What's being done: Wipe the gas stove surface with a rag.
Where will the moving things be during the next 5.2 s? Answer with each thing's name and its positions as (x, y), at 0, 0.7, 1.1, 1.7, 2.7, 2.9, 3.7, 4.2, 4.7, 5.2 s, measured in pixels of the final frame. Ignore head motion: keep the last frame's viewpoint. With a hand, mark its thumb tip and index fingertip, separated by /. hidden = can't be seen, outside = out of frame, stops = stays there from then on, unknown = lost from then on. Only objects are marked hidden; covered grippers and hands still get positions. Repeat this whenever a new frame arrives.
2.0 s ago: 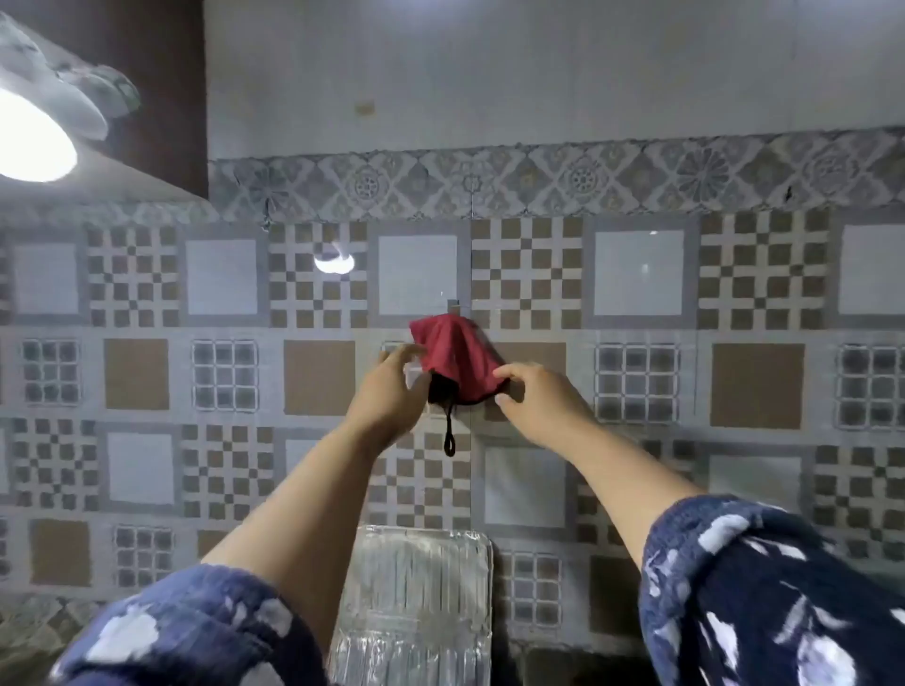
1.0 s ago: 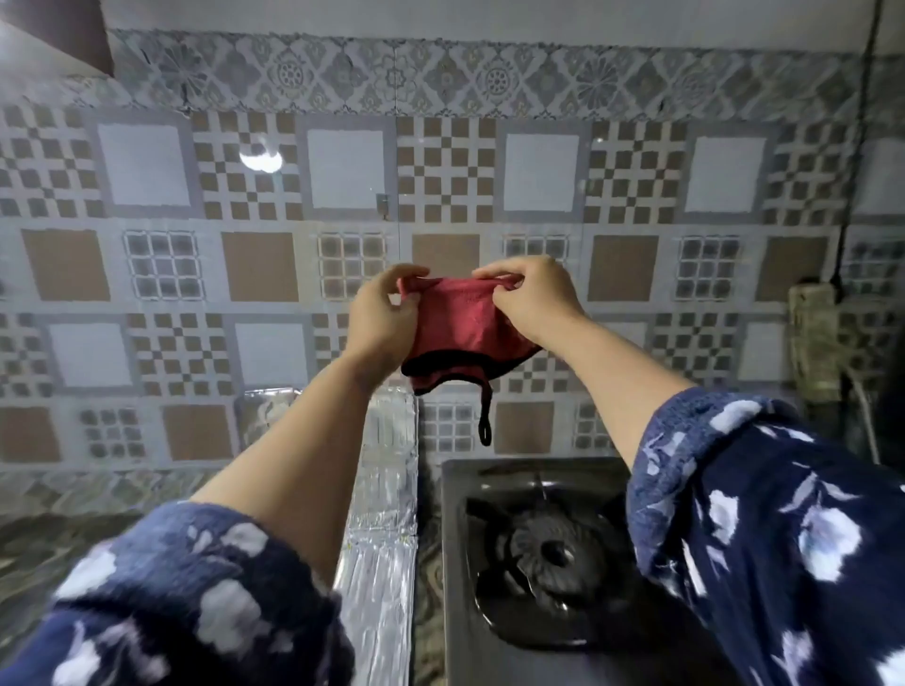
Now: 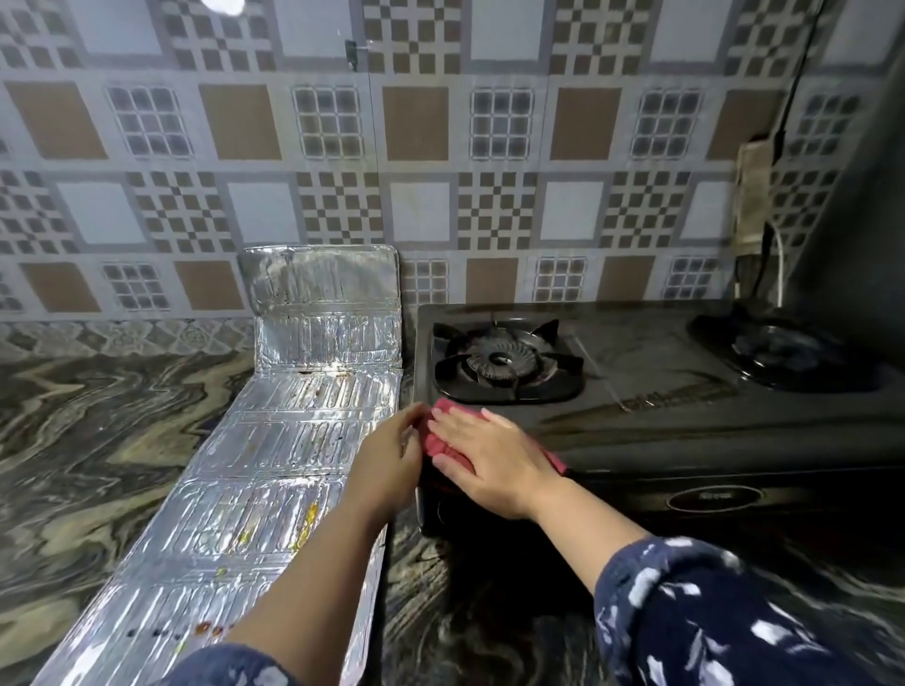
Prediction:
red rag with black trim: (474, 440) (508, 435) (526, 433) (609, 398) (783, 406) (822, 410) outside (784, 419) (703, 386) (671, 348)
left hand: (419, 428)/(426, 405) (421, 418)/(426, 434) (462, 419)/(470, 407) (526, 400)/(542, 396) (715, 398)/(728, 398) (764, 396)/(776, 398) (797, 390)/(817, 396) (700, 387)/(712, 387) (642, 364)/(656, 362) (612, 326)/(621, 323)
right hand: (437, 457)/(426, 416) (472, 432)/(485, 398) (492, 437)/(501, 402) (572, 392)/(588, 369) (749, 404)/(753, 379) (792, 409)/(799, 385) (884, 399)/outside (747, 411)/(755, 386) (665, 380)/(680, 356) (637, 342)/(648, 325)

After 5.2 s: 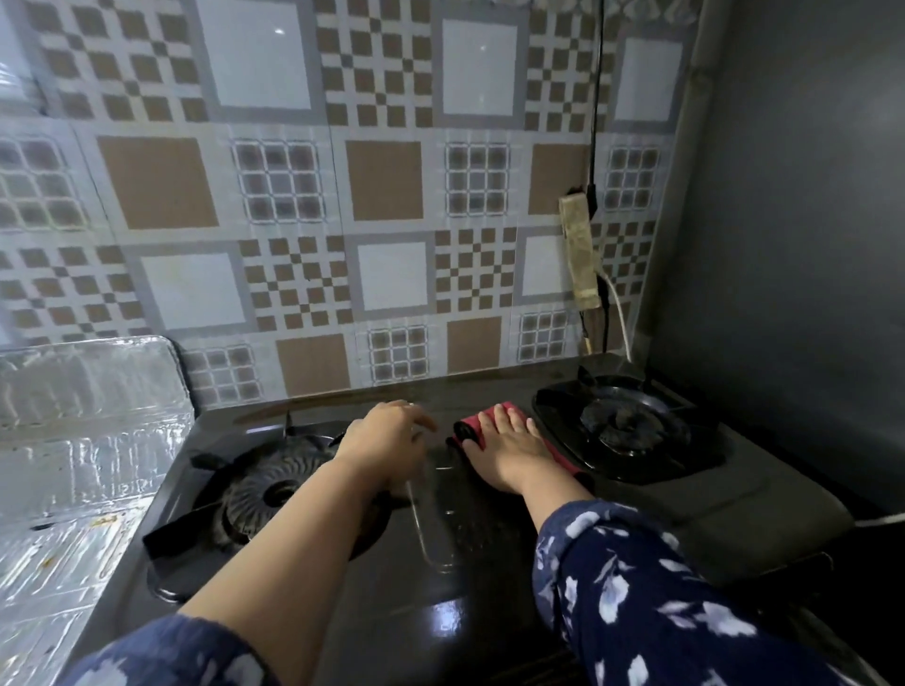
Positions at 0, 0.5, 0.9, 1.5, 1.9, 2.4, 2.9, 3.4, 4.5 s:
red rag with black trim: (509, 436) (460, 387) (477, 385) (482, 382) (531, 373) (551, 366) (468, 383) (449, 455) (387, 395)
left hand: (420, 430)/(438, 421) (423, 395)/(436, 386) (416, 400)/(434, 390) (442, 381)/(453, 370) (454, 371)/(465, 363) (457, 369)/(469, 361) (416, 388)/(425, 383) (392, 424)/(401, 413) (309, 416)/(322, 408)
right hand: (467, 437)/(485, 407) (440, 398)/(435, 374) (441, 385)/(440, 376) (460, 390)/(466, 366) (525, 377)/(523, 354) (539, 368)/(548, 349) (438, 395)/(449, 369) (413, 486)/(413, 447) (357, 408)/(355, 380)

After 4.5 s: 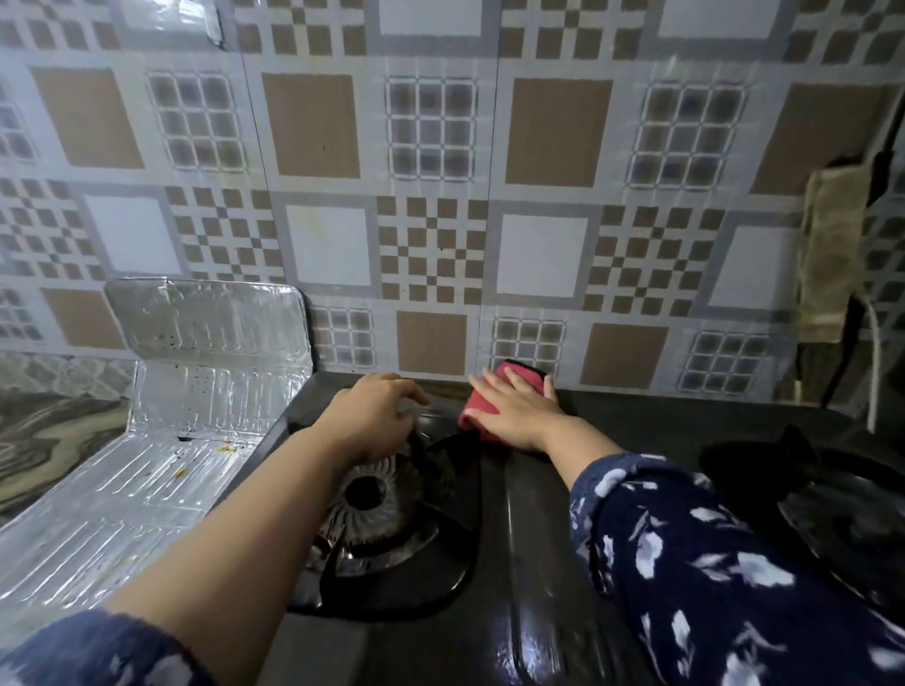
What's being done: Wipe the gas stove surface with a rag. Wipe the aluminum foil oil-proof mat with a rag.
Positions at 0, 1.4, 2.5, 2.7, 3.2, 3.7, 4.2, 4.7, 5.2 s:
red rag with black trim: (503, 399) (366, 389) (518, 590) outside outside outside outside outside outside
aluminum foil oil-proof mat: (156, 474) (156, 474) (156, 474) (156, 474) (156, 474) (156, 474) (156, 474) outside outside
left hand: (411, 409)/(427, 400) (313, 370)/(314, 353) (345, 618)/(378, 566) outside/(322, 625) outside outside outside outside outside
right hand: (466, 408)/(470, 372) (344, 405)/(316, 388) (474, 599)/(485, 528) outside/(448, 599) outside/(120, 661) outside outside outside outside

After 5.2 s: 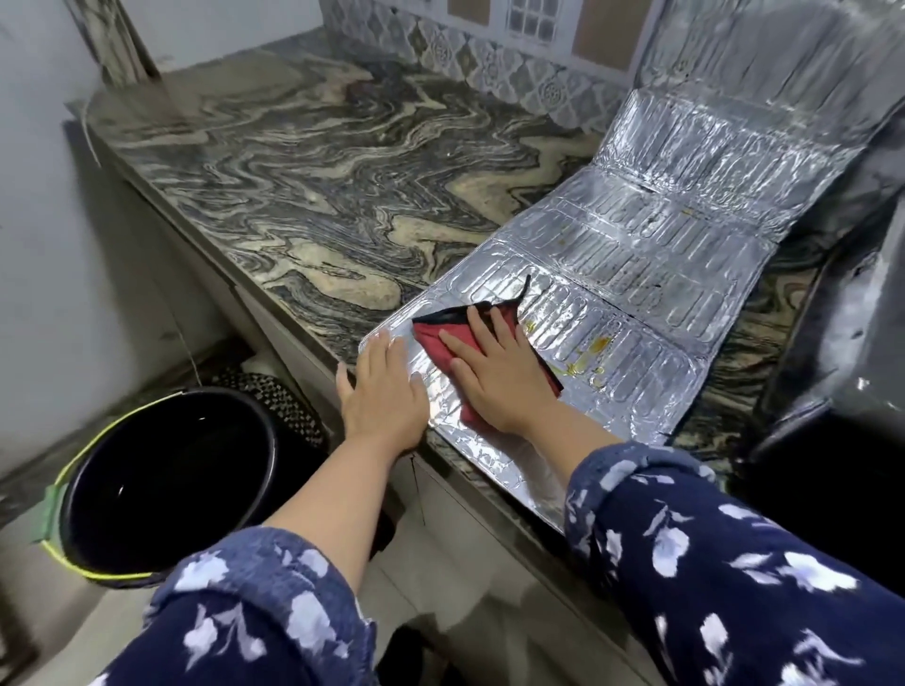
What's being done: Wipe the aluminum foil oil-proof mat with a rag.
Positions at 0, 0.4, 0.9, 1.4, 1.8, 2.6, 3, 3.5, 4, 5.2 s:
red rag with black trim: (481, 358) (449, 357) (518, 288) (495, 364) (526, 376) (557, 323) (612, 328) (555, 244) (636, 293) (590, 229)
aluminum foil oil-proof mat: (622, 276) (623, 277) (619, 284) (604, 282) stops
left hand: (410, 368)/(394, 332) (385, 342)/(382, 301) (384, 344)/(383, 299) (384, 344)/(384, 297) (462, 299)/(463, 267) (466, 302)/(468, 266) (498, 262)/(498, 232) (505, 256)/(506, 223) (504, 259)/(506, 228) (546, 236)/(539, 211)
right hand: (452, 357)/(443, 326) (416, 354)/(408, 325) (491, 273)/(502, 249) (461, 345)/(477, 313) (494, 363)/(503, 326) (525, 304)/(539, 277) (581, 303)/(607, 278) (531, 222)/(543, 200) (608, 270)/(632, 248) (565, 205)/(579, 186)

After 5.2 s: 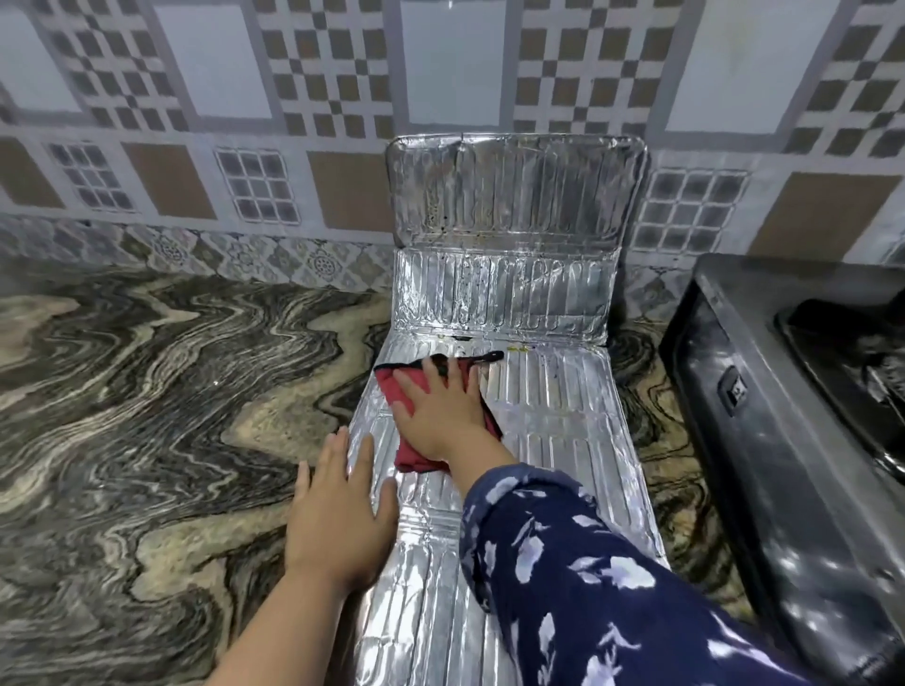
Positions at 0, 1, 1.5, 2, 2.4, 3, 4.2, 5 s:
red rag with black trim: (434, 410) (554, 470) (556, 421) (475, 364) (469, 386) (540, 498) outside outside
aluminum foil oil-proof mat: (509, 453) (509, 453) (509, 453) (509, 453) (509, 453) (466, 522) (431, 620) (422, 638)
left hand: (388, 472)/(365, 424) (384, 488)/(366, 439) (410, 429)/(380, 389) (412, 431)/(381, 383) (409, 439)/(386, 387) (408, 469)/(398, 418) (314, 589)/(310, 552) (376, 605)/(370, 540)
right hand: (393, 399)/(398, 365) (509, 453)/(522, 411) (521, 401)/(541, 365) (442, 347)/(468, 320) (434, 371)/(443, 342) (496, 473)/(516, 428) outside/(504, 602) outside/(475, 615)

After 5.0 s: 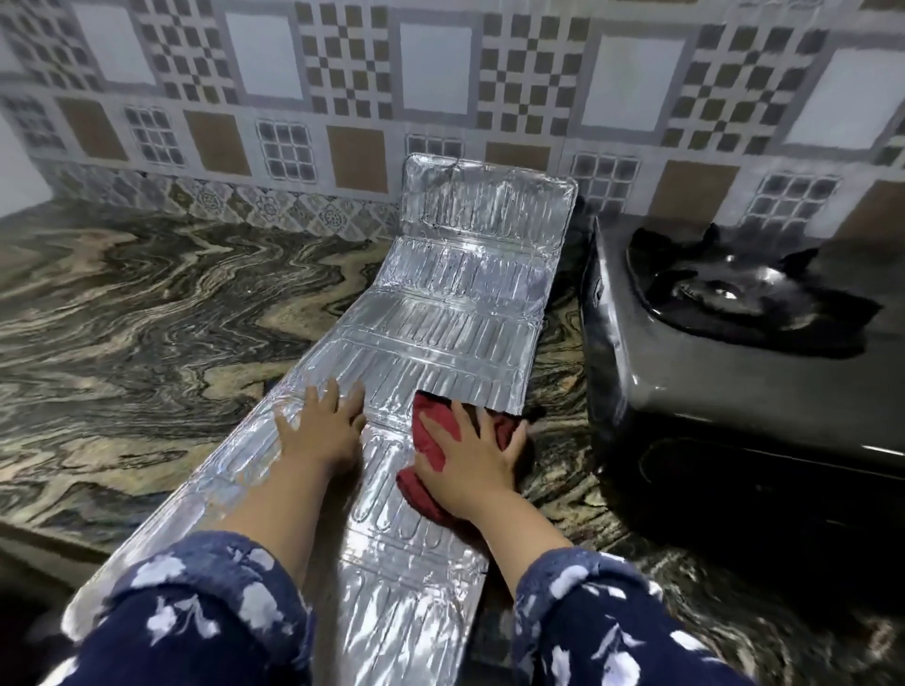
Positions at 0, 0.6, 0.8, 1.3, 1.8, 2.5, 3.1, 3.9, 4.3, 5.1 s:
red rag with black trim: (458, 453) (460, 437) (450, 411) (426, 322) (410, 305) (402, 323) (395, 316) (433, 309) (458, 282) (463, 358)
aluminum foil oil-proof mat: (389, 431) (388, 437) (389, 439) (419, 401) (432, 377) (395, 406) (394, 394) (394, 382) stops
left hand: (361, 410)/(359, 379) (390, 432)/(373, 394) (384, 425)/(373, 394) (359, 340)/(352, 331) (376, 308)/(364, 301) (341, 336)/(335, 316) (359, 331)/(340, 314) (359, 329)/(339, 310) (358, 332)/(339, 314) (433, 327)/(422, 317)
right hand: (413, 454)/(422, 413) (430, 426)/(428, 398) (446, 383)/(439, 379) (424, 292)/(423, 292) (393, 294)/(387, 284) (376, 317)/(381, 297) (372, 307)/(369, 291) (414, 300)/(423, 281) (438, 274)/(446, 259) (460, 314)/(441, 299)

